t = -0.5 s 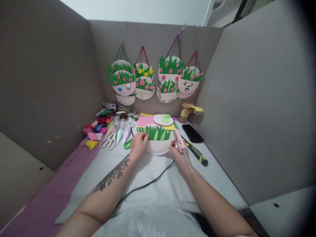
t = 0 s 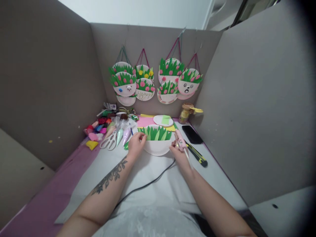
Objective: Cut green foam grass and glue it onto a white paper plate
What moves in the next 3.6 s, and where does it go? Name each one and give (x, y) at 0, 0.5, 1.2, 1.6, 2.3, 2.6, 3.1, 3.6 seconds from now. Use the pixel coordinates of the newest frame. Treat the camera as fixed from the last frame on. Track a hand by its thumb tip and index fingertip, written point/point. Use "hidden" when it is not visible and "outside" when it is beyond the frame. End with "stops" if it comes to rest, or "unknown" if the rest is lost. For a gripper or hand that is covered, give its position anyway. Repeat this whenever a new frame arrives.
dark green foam grass blade: hidden hidden hidden (135, 138) (137, 137) (137, 137) (132, 131) (139, 131)
left hand: (146, 136)/(146, 138) (146, 137)/(147, 139) (137, 132)/(136, 136) (130, 129)/(128, 129) (137, 143)/(137, 143) (137, 143)/(136, 144) (134, 131)/(131, 135) (143, 134)/(142, 137)

